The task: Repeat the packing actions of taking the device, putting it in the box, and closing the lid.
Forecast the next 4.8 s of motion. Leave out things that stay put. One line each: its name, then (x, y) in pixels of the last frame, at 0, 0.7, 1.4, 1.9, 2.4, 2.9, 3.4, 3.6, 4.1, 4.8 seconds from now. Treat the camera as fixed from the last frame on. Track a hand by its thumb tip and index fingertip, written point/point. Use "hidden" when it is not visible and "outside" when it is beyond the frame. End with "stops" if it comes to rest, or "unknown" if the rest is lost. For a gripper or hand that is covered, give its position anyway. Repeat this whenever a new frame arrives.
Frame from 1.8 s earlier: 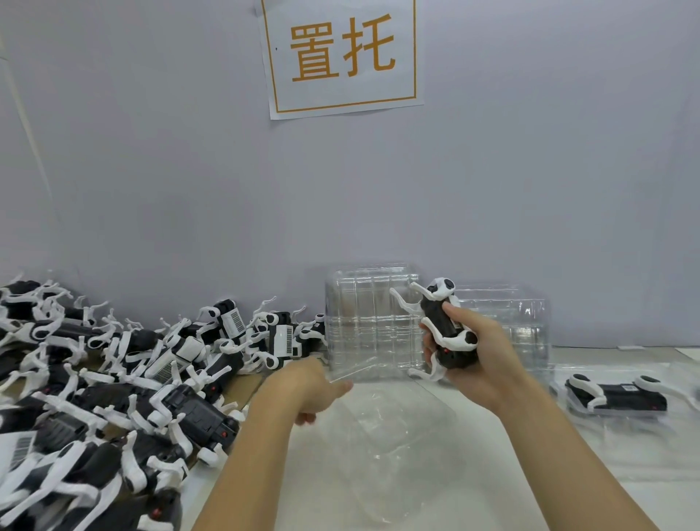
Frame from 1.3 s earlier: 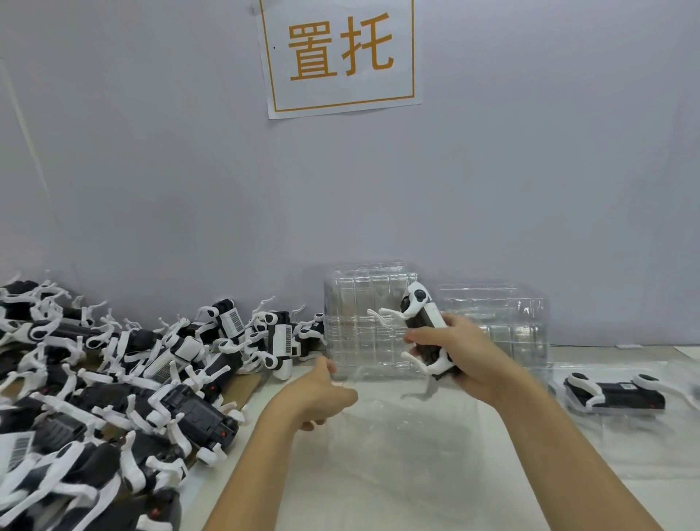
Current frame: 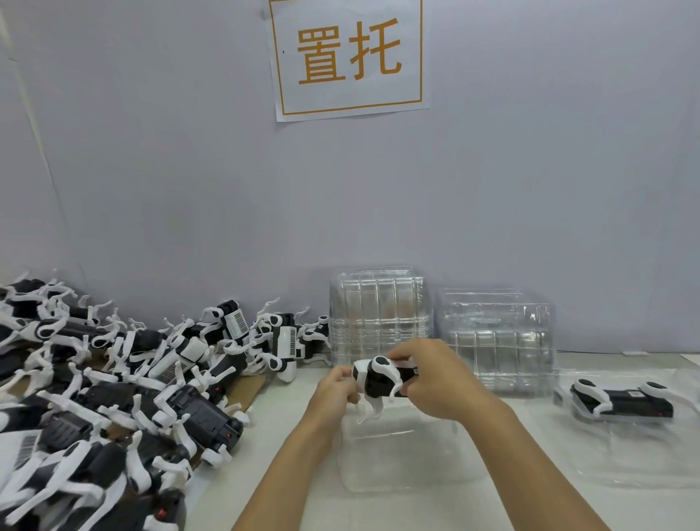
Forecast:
black and white robot dog: (389, 378) (401, 350) (398, 367) (394, 390) (393, 394) (395, 395) (394, 403) (393, 402) (391, 408) (390, 408)
left hand: (360, 395)/(365, 386) (381, 374)/(379, 356) (363, 387)/(374, 370) (359, 408)/(380, 379) (362, 381)/(376, 376) (363, 376)/(369, 365) (361, 393)/(366, 373) (362, 389)/(365, 374) (354, 401)/(360, 380) (365, 384)/(368, 374)
right hand: (410, 384)/(389, 379) (428, 363)/(392, 349) (429, 362)/(390, 355) (406, 392)/(382, 389) (400, 401)/(371, 390) (400, 402)/(369, 385) (402, 407)/(371, 389) (402, 410)/(373, 395) (403, 411)/(377, 385) (403, 411)/(378, 387)

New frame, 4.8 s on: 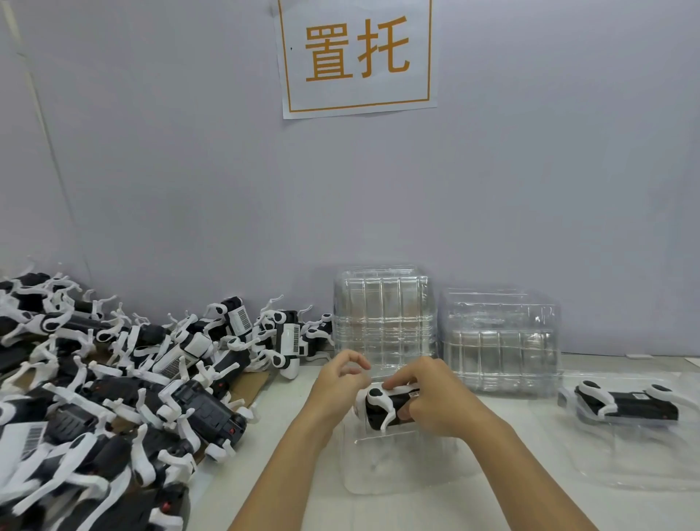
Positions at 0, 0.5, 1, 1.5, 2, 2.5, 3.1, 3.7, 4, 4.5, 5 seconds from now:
black and white robot dog: (394, 406) (396, 410) (404, 411) (404, 409) (405, 408) (385, 409) (401, 408) (402, 407) (406, 404) (409, 403) (408, 341)
clear plastic tray: (409, 440) (407, 442) (413, 440) (411, 440) (412, 439) (409, 439) (408, 438) (409, 435) (409, 432) (410, 430) (414, 351)
left hand: (368, 382)/(372, 372) (391, 384)/(371, 393) (389, 382)/(371, 393) (386, 377)/(372, 392) (388, 378)/(370, 380) (359, 365)/(365, 378) (361, 371)/(366, 379) (386, 380)/(362, 370) (389, 374)/(389, 361) (430, 439)/(418, 380) (422, 398)/(413, 336)
right hand: (406, 409)/(382, 385) (406, 412)/(376, 394) (410, 392)/(411, 384) (428, 389)/(419, 379) (438, 395)/(424, 382) (371, 389)/(364, 382) (402, 369)/(387, 361) (422, 372)/(440, 361) (422, 369)/(438, 361) (423, 370)/(431, 365) (475, 349)/(463, 345)

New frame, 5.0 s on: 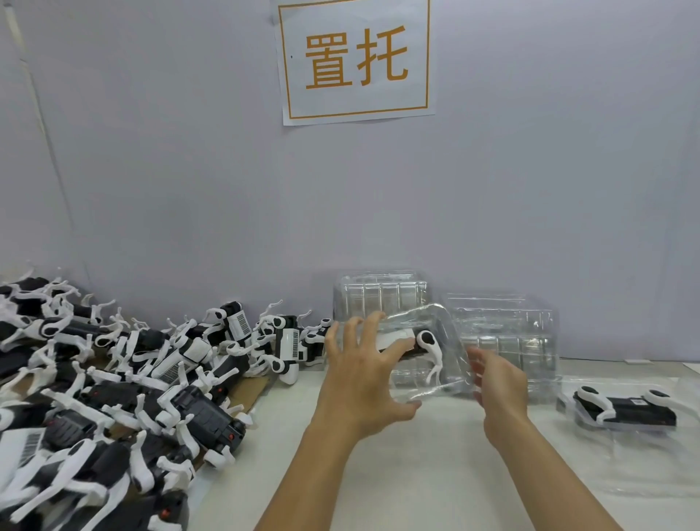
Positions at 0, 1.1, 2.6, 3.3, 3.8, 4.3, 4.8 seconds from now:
black and white robot dog: (407, 346) (365, 324) (645, 405) stops
clear plastic tray: (413, 356) (363, 332) (637, 429) stops
clear plastic tray: (501, 312) (501, 312) (501, 312) (501, 312) (501, 312) (501, 312) (503, 296)
left hand: (421, 403)/(412, 342) (315, 320)/(378, 332) (353, 376)/(361, 382) (311, 391)/(320, 385) (317, 394)/(327, 387) (337, 393)/(349, 390) (337, 394)/(352, 390)
right hand: (474, 354)/(462, 350) (461, 353)/(445, 349) (447, 348)/(428, 333) (447, 394)/(443, 393) (516, 387)/(504, 385) (466, 331)/(468, 286) (474, 332)/(467, 312)

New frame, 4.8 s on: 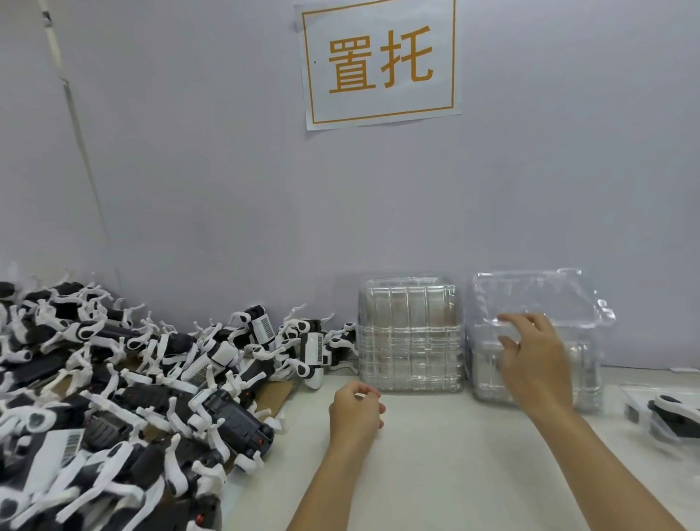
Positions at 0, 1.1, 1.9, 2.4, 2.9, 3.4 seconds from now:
clear plastic tray: (539, 300) (446, 452) (439, 443) stops
black and white robot dog: (236, 423) (241, 412) (458, 346) (433, 351) (427, 359) (423, 363)
left hand: (365, 400)/(380, 396) (298, 386)/(298, 381) (445, 344)/(459, 344) (252, 364)/(203, 342) (311, 364)/(293, 357) (257, 353)/(247, 343)
right hand: (507, 337)/(499, 317) (397, 408)/(401, 404) (444, 338)/(434, 344) (430, 350)/(423, 353) (425, 357)/(419, 361) (420, 360)/(416, 365)

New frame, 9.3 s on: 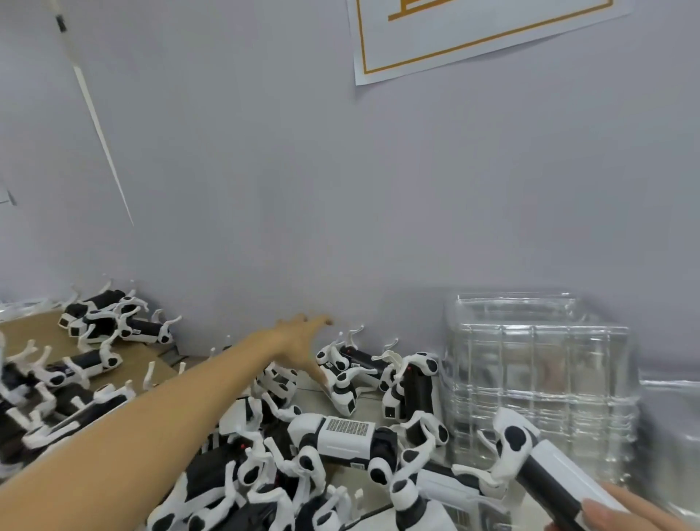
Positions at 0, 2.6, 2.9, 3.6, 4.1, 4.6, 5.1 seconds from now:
black and white robot dog: hidden hidden hidden (569, 497) (607, 511) outside (687, 506)
black and white robot dog: (361, 365) hidden hidden (283, 444) (282, 462) (280, 487) (280, 487)

